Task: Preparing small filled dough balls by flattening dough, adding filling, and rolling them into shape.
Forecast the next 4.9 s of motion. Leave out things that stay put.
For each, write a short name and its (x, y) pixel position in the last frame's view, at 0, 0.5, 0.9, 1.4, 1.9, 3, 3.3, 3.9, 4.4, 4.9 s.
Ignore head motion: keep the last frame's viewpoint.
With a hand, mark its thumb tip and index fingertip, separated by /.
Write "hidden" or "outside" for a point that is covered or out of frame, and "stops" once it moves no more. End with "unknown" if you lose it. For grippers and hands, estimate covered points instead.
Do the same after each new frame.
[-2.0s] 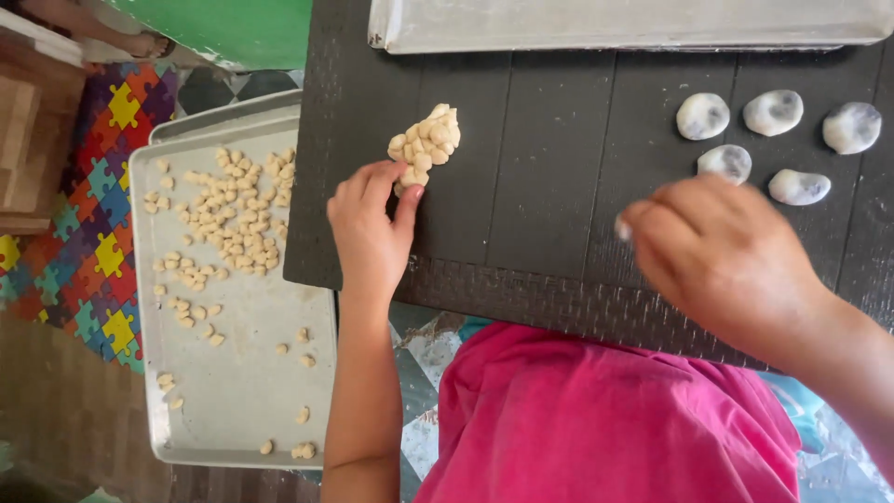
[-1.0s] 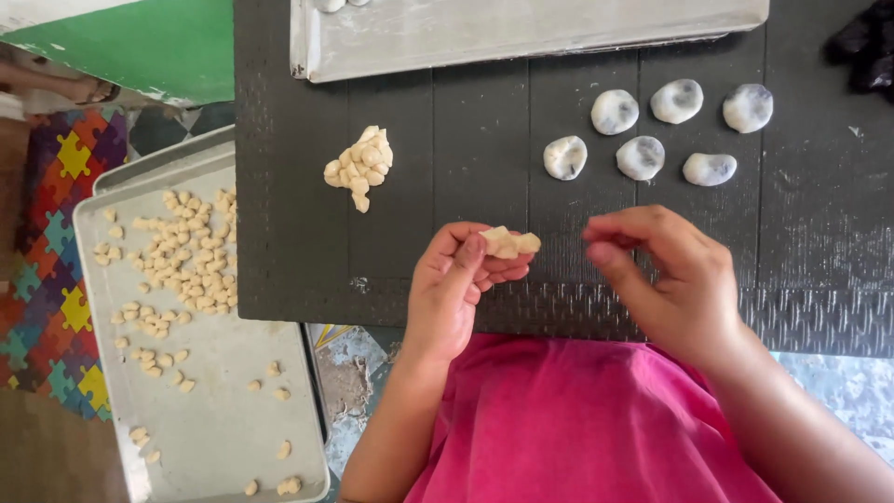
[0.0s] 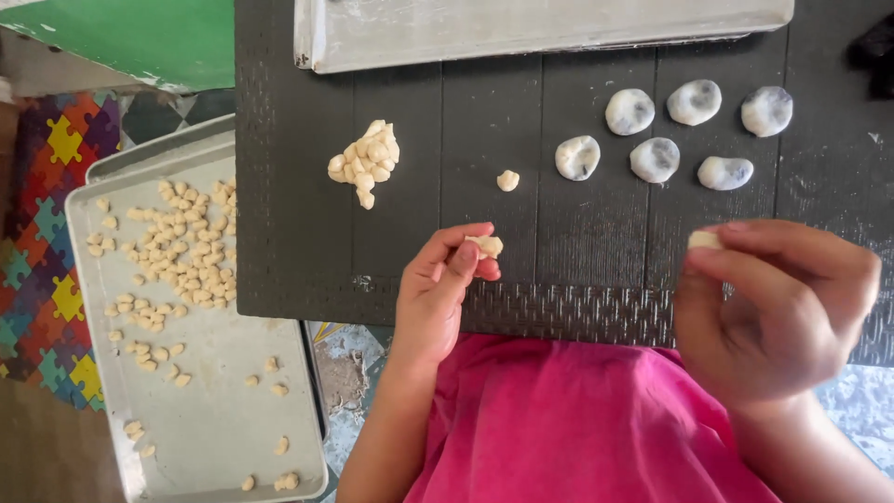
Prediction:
small dough piece: (508, 180) (508, 180) (508, 180) (508, 180) (508, 180) (508, 180) (508, 180) (508, 180) (508, 180) (483, 167)
small dough piece: (705, 242) (576, 218) (576, 218) (576, 218) (576, 218) (576, 218) (576, 218) (563, 219) (572, 217) (572, 217)
small dough piece: hidden (642, 237) (629, 279) (628, 255) (629, 239) stops
small dough piece: (485, 246) (504, 256) (524, 269) (523, 240) stops
tiny dough bit: (367, 200) (367, 200) (367, 200) (361, 196) (528, 310) (539, 299) (564, 314) (506, 275) hidden hidden
left hand: (473, 250)/(490, 233) (502, 270)/(504, 248) (530, 289)/(533, 262) (395, 215)/(384, 207) (505, 316)/(524, 304) (540, 307)/(539, 295) (571, 328)/(569, 324) (497, 289)/(501, 275) (500, 264)/(510, 252) (475, 175)/(492, 153)
right hand: (673, 237)/(671, 244) (631, 257)/(635, 235) (610, 287)/(610, 278) (627, 279)/(609, 267) (562, 328)/(554, 290) (613, 264)/(609, 230) (576, 325)/(562, 313) (584, 238)/(566, 214) (548, 287)/(543, 278) (633, 273)/(630, 240)

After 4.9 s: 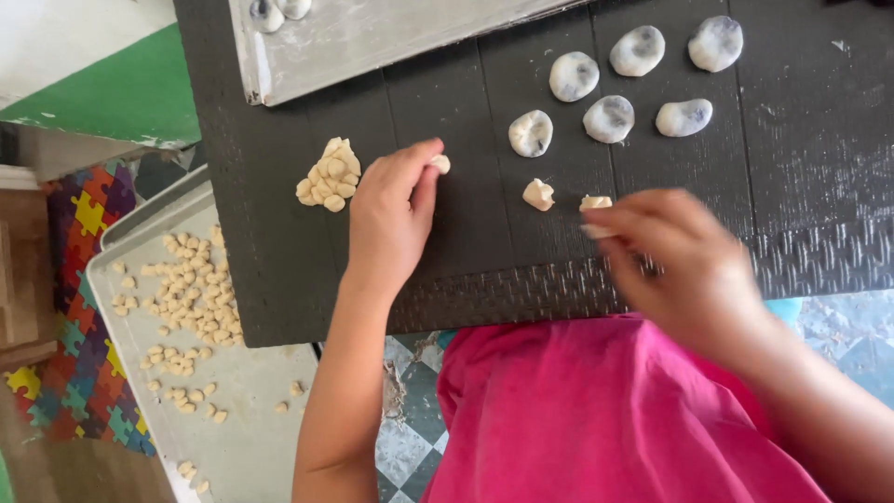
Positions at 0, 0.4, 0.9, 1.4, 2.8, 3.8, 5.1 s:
small dough piece: (538, 194) (542, 194) (548, 194) (493, 182) stops
small dough piece: (595, 205) (613, 206) (602, 214) (591, 222) (588, 229) (592, 245) (643, 177)
left hand: (432, 172)/(442, 148) (607, 206)/(607, 196) (554, 215)/(547, 186) (599, 293)/(583, 220) (582, 250)/(582, 220) (595, 253)/(594, 234) (476, 226)/(470, 212)
right hand: (601, 241)/(589, 208) (662, 219)/(671, 200) (577, 212)/(587, 210) (596, 276)/(587, 224) (592, 231)/(590, 196) (601, 246)/(595, 230) (650, 171)/(665, 204)

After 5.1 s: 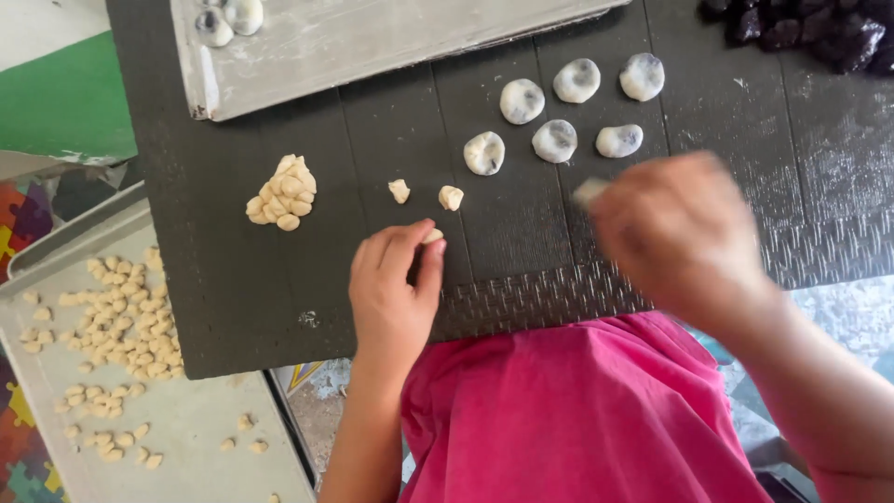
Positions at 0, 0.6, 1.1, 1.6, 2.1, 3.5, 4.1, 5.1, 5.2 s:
small dough piece: (450, 197) (450, 197) (450, 197) (450, 197) (450, 197) (450, 197) (452, 201) (513, 235) (519, 238)
small dough piece: (591, 194) (687, 113) stops
small dough piece: (432, 236) (533, 239) (527, 242) (524, 243) (529, 245) (518, 246) (517, 258) (439, 96) (439, 96)
dark purple filling piece: hidden hidden hidden outside (536, 243) hidden hidden hidden hidden
left hand: (438, 242)/(432, 228) (548, 306)/(526, 228) (538, 309)/(517, 240) (548, 319)/(538, 252) (521, 242)/(523, 239) (527, 263)/(525, 246) (455, 224)/(447, 202) (511, 281)/(500, 226) (535, 303)/(512, 231)
right hand: (597, 189)/(611, 219) (532, 279)/(530, 241) (770, 34)/outside (780, 25)/outside (555, 256)/(543, 252) (539, 246)/(521, 234) (510, 263)/(499, 212) (504, 254)/(507, 239) (522, 278)/(518, 237)

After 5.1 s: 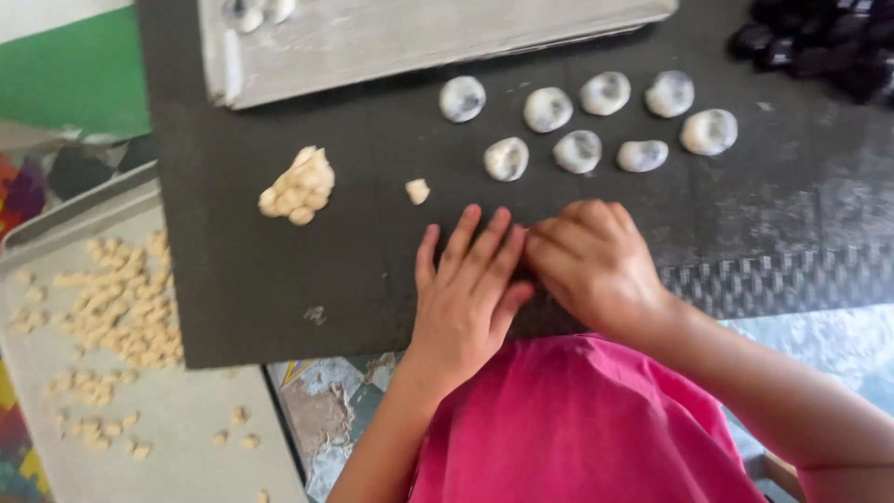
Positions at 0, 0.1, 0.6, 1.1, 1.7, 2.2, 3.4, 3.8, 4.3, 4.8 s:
grayish filled dough ball: (643, 155) (643, 155) (643, 155) (643, 155) (643, 155) (643, 155) (643, 155) (643, 155) (636, 150) (541, 250)
small dough piece: (527, 241) (533, 244) (535, 238) (534, 240) (529, 241) (534, 265) (520, 260) (513, 257) (454, 174) (410, 121)
left hand: (525, 288)/(517, 233) (546, 311)/(528, 238) (548, 302)/(532, 236) (535, 260)/(527, 228) (521, 223)/(517, 222) (532, 267)/(527, 243) (513, 265)/(492, 226) (483, 246)/(490, 229) (462, 206)/(457, 206) (530, 269)/(541, 233)
right hand: (520, 261)/(523, 245) (535, 286)/(534, 244) (808, 38)/(802, 8) (844, 14)/(869, 20) (550, 256)/(544, 246) (535, 276)/(534, 250) (510, 261)/(510, 220) (510, 267)/(507, 215) (648, 150)/(636, 121) (547, 246)/(550, 246)

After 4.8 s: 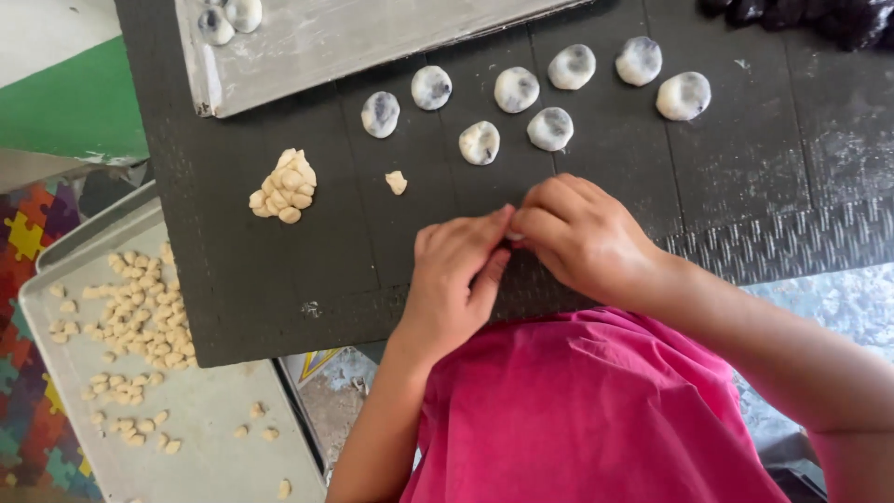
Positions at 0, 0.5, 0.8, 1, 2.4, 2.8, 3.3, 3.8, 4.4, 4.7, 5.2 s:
grayish filled dough ball: (514, 233) (530, 245) (525, 245) (523, 243) (602, 123) stops
small dough piece: (395, 182) (395, 182) (395, 182) (395, 182) (536, 226) (527, 221) (531, 221) (532, 222) (536, 228) (528, 224) (526, 229)
dark purple filling piece: hidden hidden hidden hidden hidden hidden (628, 123) (537, 226) (528, 241) (522, 231) hidden
left hand: (502, 252)/(511, 216) (521, 276)/(513, 231) (483, 254)/(484, 232) (472, 240)/(471, 221) (552, 304)/(529, 219) (558, 294)/(540, 209) (527, 223)/(525, 195) (523, 234)/(525, 211) (523, 260)/(509, 227) (535, 246)/(519, 214) (519, 226)/(518, 220)
right hand: (517, 229)/(521, 229) (534, 252)/(539, 228) (518, 258)/(525, 204) (511, 250)/(515, 204) (537, 273)/(533, 222) outside (628, 145)/(637, 94) (530, 225)/(534, 200) (533, 243)/(539, 223) (544, 233)/(533, 229) (534, 225)/(516, 204)

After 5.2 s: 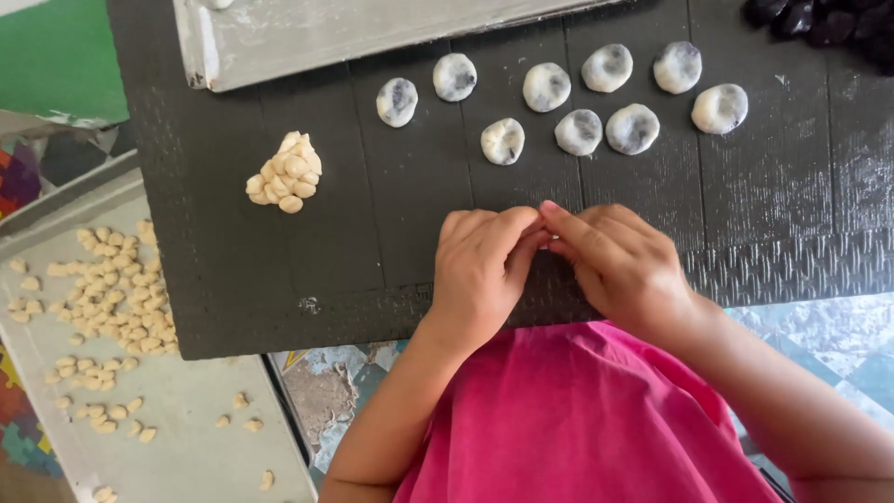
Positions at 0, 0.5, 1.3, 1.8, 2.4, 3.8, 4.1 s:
small dough piece: (546, 235) (538, 240) (440, 137) (444, 143) stops
small dough piece: hidden hidden (249, 197) (486, 239) (554, 226) (550, 238) (551, 236)
left hand: (541, 232)/(543, 226) (465, 244)/(475, 239) (260, 212)/(252, 193) (449, 255)/(439, 238) (540, 245)/(544, 220) (561, 296)/(556, 233) (560, 264)/(553, 225)
right hand: (560, 234)/(544, 210) (534, 247)/(523, 191) (427, 215)/(441, 192) (527, 253)/(523, 231) (584, 214)/(561, 200) (768, 28)/outside (785, 49)/(759, 33)

